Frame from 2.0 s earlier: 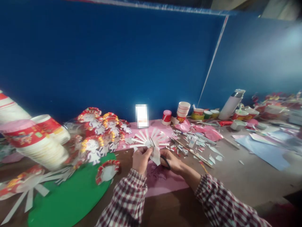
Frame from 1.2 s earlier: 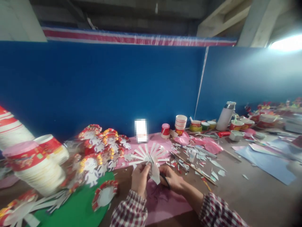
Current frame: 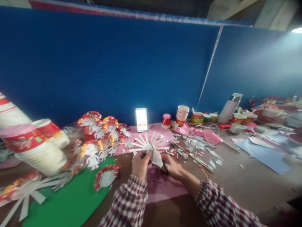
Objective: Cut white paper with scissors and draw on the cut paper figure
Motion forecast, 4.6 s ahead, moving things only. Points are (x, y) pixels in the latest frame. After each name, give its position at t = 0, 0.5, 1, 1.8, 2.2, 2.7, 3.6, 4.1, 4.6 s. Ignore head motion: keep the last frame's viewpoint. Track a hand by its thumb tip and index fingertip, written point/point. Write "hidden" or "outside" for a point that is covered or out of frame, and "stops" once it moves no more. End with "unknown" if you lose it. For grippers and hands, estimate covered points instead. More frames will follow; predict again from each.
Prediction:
black-handled scissors: (161, 160) (161, 162) (162, 164) (163, 164) (163, 165) (162, 166) (164, 152) (169, 149) (166, 149)
left hand: (151, 151)/(150, 152) (152, 151)/(151, 153) (152, 151)/(151, 153) (153, 151)/(152, 154) (153, 151)/(152, 154) (151, 150)/(149, 150) (160, 159)/(158, 150) (162, 158)/(161, 154) (155, 153)/(153, 150)
right hand: (156, 168)/(154, 168) (155, 167)/(155, 169) (154, 167)/(154, 168) (154, 167)/(153, 166) (154, 166)/(156, 168) (154, 165)/(158, 167) (160, 160)/(158, 153) (164, 153)/(163, 145) (161, 156)/(161, 146)

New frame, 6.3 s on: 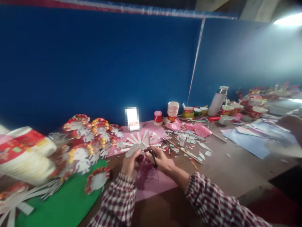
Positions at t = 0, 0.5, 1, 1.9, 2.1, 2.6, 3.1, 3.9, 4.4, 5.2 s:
black-handled scissors: (151, 151) (147, 157) (148, 154) (150, 152) (148, 155) (148, 154) stops
left hand: (141, 149)/(139, 147) (139, 149)/(139, 147) (142, 149)/(141, 149) (141, 149)/(141, 147) (141, 149)/(141, 148) (144, 150)/(143, 149) (145, 151)/(145, 149) stops
right hand: (146, 155)/(145, 154) (143, 161)/(143, 161) (144, 158)/(145, 159) (144, 158)/(144, 158) (144, 158)/(145, 160) (143, 158)/(142, 160) (144, 157)/(142, 158) (144, 157)/(141, 156) (144, 157)/(142, 157) (144, 158)/(144, 158)

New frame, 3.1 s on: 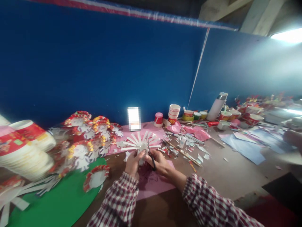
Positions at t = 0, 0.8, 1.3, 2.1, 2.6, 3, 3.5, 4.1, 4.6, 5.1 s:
right hand: (145, 157)/(143, 158) (146, 156)/(142, 155) (145, 157)/(143, 157) (146, 157)/(144, 158) (146, 158)/(147, 160) (145, 160)/(148, 162) (145, 161)/(149, 163) (145, 162)/(151, 165) stops

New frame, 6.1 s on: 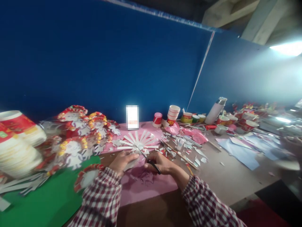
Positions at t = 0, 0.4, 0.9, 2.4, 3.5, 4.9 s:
left hand: (140, 154)/(138, 157) (141, 155)/(140, 157) (141, 156)/(139, 158) (136, 145)/(141, 150) unknown
right hand: (144, 169)/(149, 170) (145, 169)/(148, 169) (145, 169)/(148, 169) (144, 161)/(148, 164) (140, 162)/(142, 164) (142, 163)/(140, 162)

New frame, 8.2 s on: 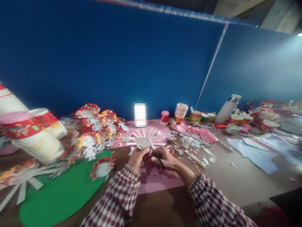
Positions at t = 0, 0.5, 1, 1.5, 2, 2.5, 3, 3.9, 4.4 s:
black-handled scissors: (155, 154) (154, 152) (154, 152) (154, 153) (157, 154) (158, 156) stops
left hand: (151, 147)/(149, 148) (151, 147)/(149, 148) (151, 147)/(150, 148) (151, 147)/(149, 149) (152, 149)/(149, 149) (152, 151)/(152, 149) (153, 153)/(152, 150) (152, 150)/(151, 148) (151, 150)/(150, 147)
right hand: (151, 161)/(152, 161) (151, 160)/(152, 160) (151, 160)/(150, 160) (151, 160)/(154, 161) (153, 161)/(157, 162) (156, 163)/(159, 165) stops

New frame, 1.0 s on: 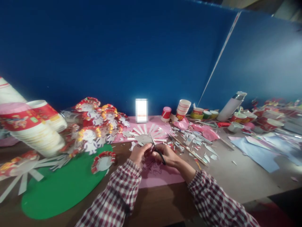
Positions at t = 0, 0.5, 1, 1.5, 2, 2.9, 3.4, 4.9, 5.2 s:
black-handled scissors: (155, 148) (155, 148) (158, 150) (160, 152) stops
right hand: (153, 155)/(151, 155) (152, 156)/(155, 157) (154, 157)/(158, 158) (157, 159)/(161, 160) stops

